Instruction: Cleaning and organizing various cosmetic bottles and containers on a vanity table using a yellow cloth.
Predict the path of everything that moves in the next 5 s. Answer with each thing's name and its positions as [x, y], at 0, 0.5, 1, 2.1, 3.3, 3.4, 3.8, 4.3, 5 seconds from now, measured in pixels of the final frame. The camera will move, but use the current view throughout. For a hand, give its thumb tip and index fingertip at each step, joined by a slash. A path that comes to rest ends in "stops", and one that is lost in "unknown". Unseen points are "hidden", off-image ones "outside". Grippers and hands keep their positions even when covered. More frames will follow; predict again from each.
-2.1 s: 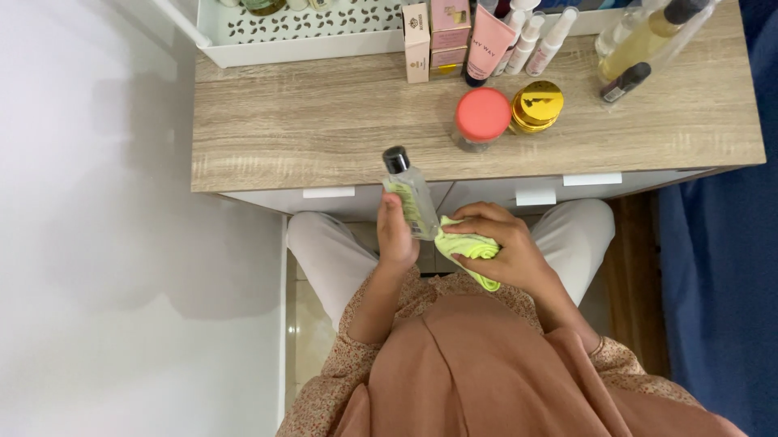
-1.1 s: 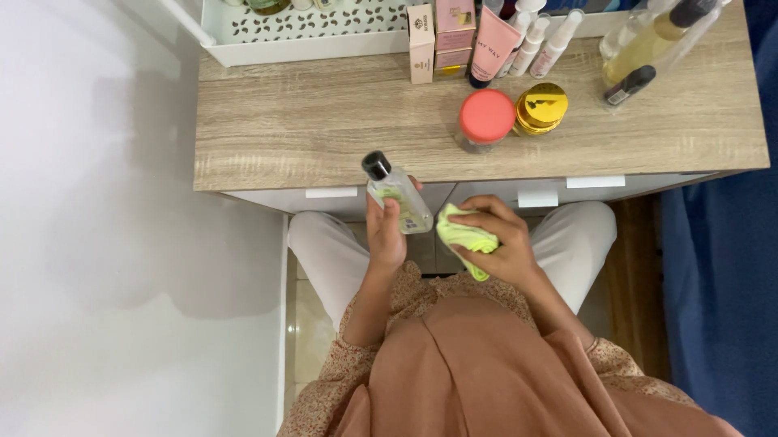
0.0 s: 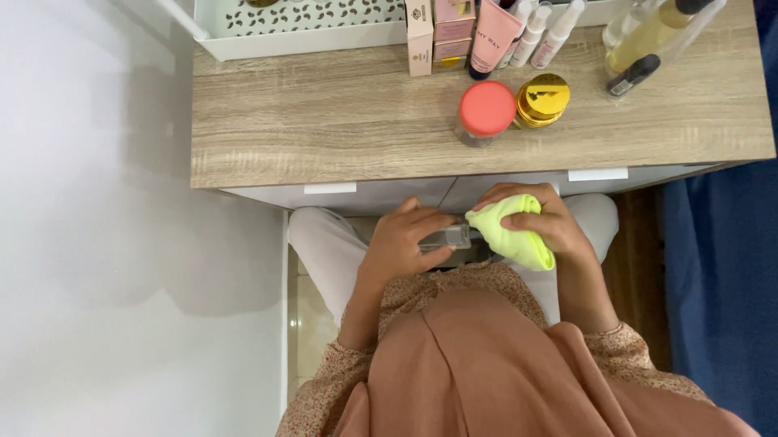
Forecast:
yellow cloth: [511, 232] [498, 221] [399, 177] [402, 176] [425, 186] [430, 187] [431, 189] [444, 191] [443, 234]
clear bottle with black cap and green label: [447, 238] [410, 213] [218, 15] outside outside stops
pink tube with dark cap: [492, 39] [492, 39] [492, 39] [492, 39] [492, 39] [492, 39] [480, 54] [386, 111] [384, 173]
left hand: [451, 250]/[452, 223] [423, 221]/[415, 197] [263, 35]/outside [255, 16]/outside [443, 60]/[437, 4] [454, 58]/[461, 3] [470, 46]/[476, 38] [368, 111]/[352, 97] [364, 182]/[386, 157]
right hand: [509, 225]/[484, 211] [490, 225]/[478, 195] [397, 185]/[380, 158] [400, 187]/[385, 156] [423, 198]/[415, 171] [429, 199]/[422, 172] [431, 201]/[423, 175] [438, 198]/[440, 169] [436, 245]/[434, 212]

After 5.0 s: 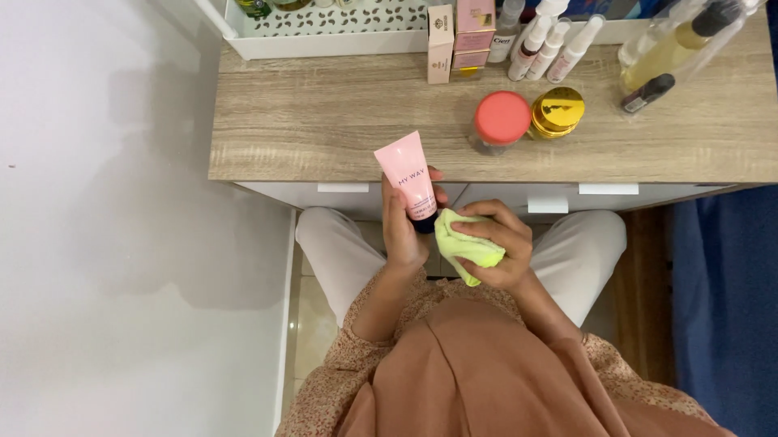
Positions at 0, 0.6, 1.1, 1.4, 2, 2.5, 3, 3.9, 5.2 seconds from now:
yellow cloth: [466, 244] [472, 231] [486, 221] [501, 207] [484, 224] [464, 262] [465, 262] [466, 244] [514, 208]
pink tube with dark cap: [408, 180] [440, 188] [457, 204] [459, 212] [448, 200] [432, 196] [427, 183] [445, 187] [458, 206]
left hand: [390, 188]/[412, 163] [416, 200]/[443, 173] [439, 209]/[463, 183] [443, 214]/[464, 189] [426, 200]/[441, 179] [406, 189]/[413, 162] [417, 197]/[427, 159] [427, 201]/[452, 176] [436, 201]/[451, 196]
right hand: [458, 255]/[458, 222] [462, 236]/[465, 206] [477, 225]/[481, 192] [490, 210]/[499, 176] [471, 230]/[473, 196] [461, 274]/[444, 246] [462, 278]/[448, 248] [461, 258]/[453, 227] [503, 213]/[511, 179]

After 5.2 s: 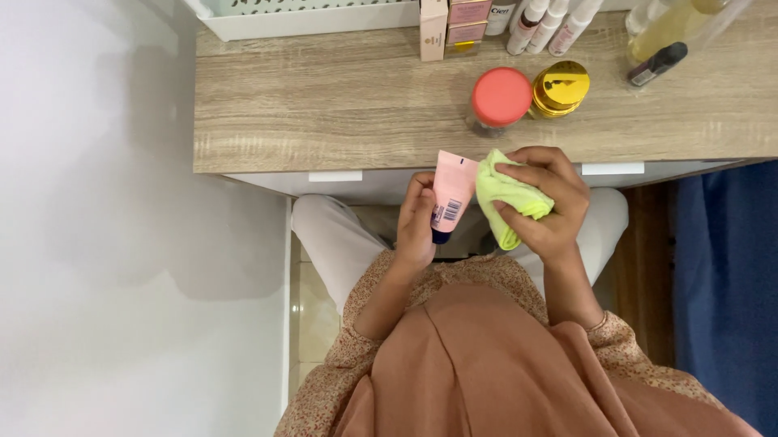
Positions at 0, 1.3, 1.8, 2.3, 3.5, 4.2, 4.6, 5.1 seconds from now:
yellow cloth: [508, 197] [465, 236] [461, 242] [438, 170] [432, 167] [433, 168] [434, 169] [439, 173]
pink tube with dark cap: [451, 194] [429, 177] [410, 187] [342, 20] outside outside outside outside
left hand: [428, 190]/[444, 184] [417, 185]/[426, 166] [406, 190]/[402, 162] [358, 45]/[348, 15] outside outside outside [413, 35]/outside
right hand: [498, 202]/[505, 166] [455, 245]/[453, 212] [462, 255]/[445, 226] [437, 183]/[424, 155] [428, 178]/[422, 151] [431, 180]/[423, 151] [432, 184]/[426, 154] [435, 187]/[430, 160]

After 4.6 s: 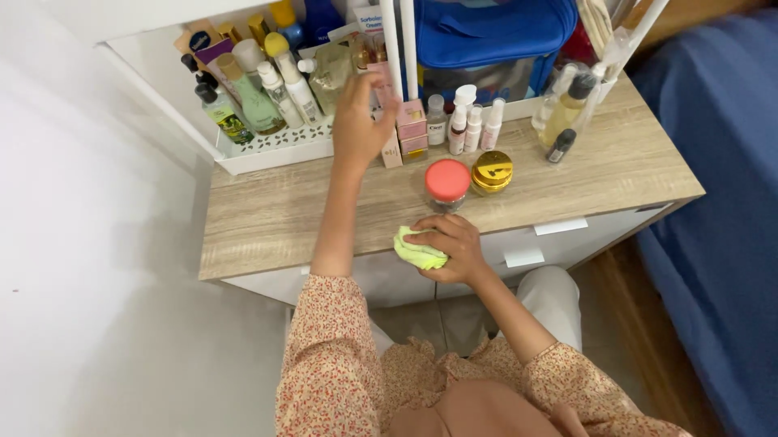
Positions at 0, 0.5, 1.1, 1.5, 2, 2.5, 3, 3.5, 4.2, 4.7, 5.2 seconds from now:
yellow cloth: [418, 250] [423, 253] [441, 318] [444, 349] [459, 334] [477, 323] [480, 317] [479, 323] [465, 349] [461, 334] [474, 324]
pale peach carton box: [391, 148] [386, 147] [400, 283] [403, 297] [420, 297] [439, 307] [444, 309] [438, 307] [415, 310] [428, 301] [441, 307]
left hand: [389, 100]/[376, 77] [388, 156]/[382, 119] [381, 296]/[382, 266] [376, 306]/[388, 277] [403, 312]/[411, 284] [417, 311]/[431, 288] [438, 318]/[434, 289] [415, 299]/[433, 287] [390, 308]/[410, 275] [406, 301]/[418, 279] [418, 304]/[429, 284]
right hand: [419, 264]/[409, 238] [422, 266]/[413, 243] [433, 321]/[429, 294] [442, 359]/[427, 331] [452, 340]/[445, 310] [467, 325]/[467, 297] [471, 320]/[472, 292] [470, 326]/[465, 298] [464, 360]/[450, 330] [454, 339]/[452, 311] [465, 329]/[464, 300]

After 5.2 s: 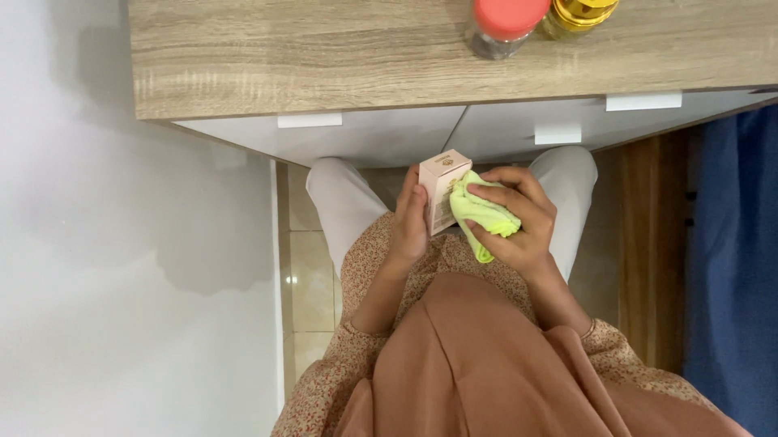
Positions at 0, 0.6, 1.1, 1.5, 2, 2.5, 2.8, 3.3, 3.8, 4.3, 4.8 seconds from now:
yellow cloth: [481, 214] [516, 195] [480, 225] [472, 234] [466, 235] [492, 227] [498, 213] [497, 208] [471, 124] [465, 121] [463, 122]
pale peach carton box: [442, 188] [443, 197] [433, 194] [420, 188] [406, 176] [419, 175] [446, 181] [442, 183] [378, 15] outside outside
left hand: [415, 183]/[432, 159] [438, 197]/[440, 167] [418, 184]/[436, 171] [397, 180]/[416, 166] [374, 186]/[416, 161] [417, 189]/[402, 156] [442, 200]/[447, 174] [434, 205]/[447, 178] [385, 37]/outside outside outside
right hand: [469, 217]/[475, 184] [507, 198]/[518, 162] [473, 231]/[466, 196] [467, 243]/[453, 211] [456, 240]/[456, 208] [483, 233]/[486, 201] [485, 217]/[492, 182] [487, 209]/[487, 174] [463, 135]/[465, 104] [458, 134]/[460, 100] [454, 134]/[457, 102]

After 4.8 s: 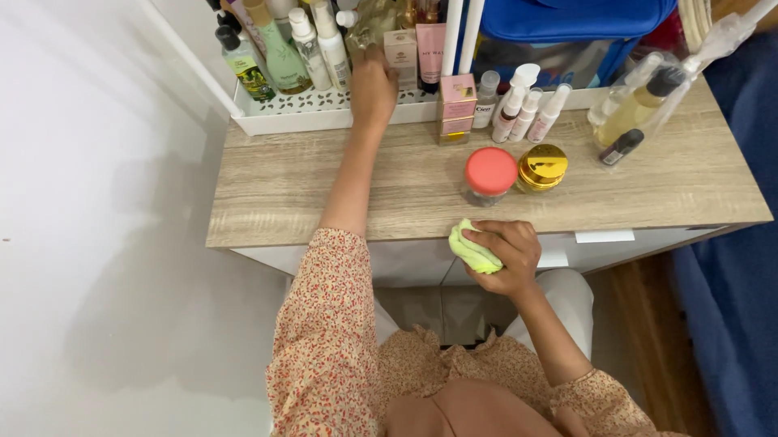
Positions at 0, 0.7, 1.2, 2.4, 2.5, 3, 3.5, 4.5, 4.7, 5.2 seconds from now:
yellow cloth: [473, 248] [472, 250] [484, 257] [640, 313] [631, 319] [531, 322] [485, 344] [513, 314] [533, 305] [523, 349]
clear plastic bag of bottles: [633, 110] [633, 110] [633, 110] [614, 239] [570, 268] [456, 287] [458, 285] [473, 295] [479, 301] [457, 310]
left hand: [392, 71]/[382, 59] [416, 68]/[403, 65] [555, 134]/[561, 103] [606, 287]/[608, 256] [564, 314]/[548, 269] [458, 305]/[448, 278] [447, 293]/[447, 273] [476, 310]/[470, 275] [469, 305]/[464, 271] [436, 294]/[443, 278]
right hand: [466, 256]/[468, 233] [466, 258]/[468, 234] [478, 265]/[481, 243] [641, 315]/[664, 291] [634, 324]/[650, 293] [519, 326]/[531, 298] [480, 361]/[473, 329] [500, 315]/[507, 289] [524, 307]/[532, 278] [521, 346]/[498, 316]

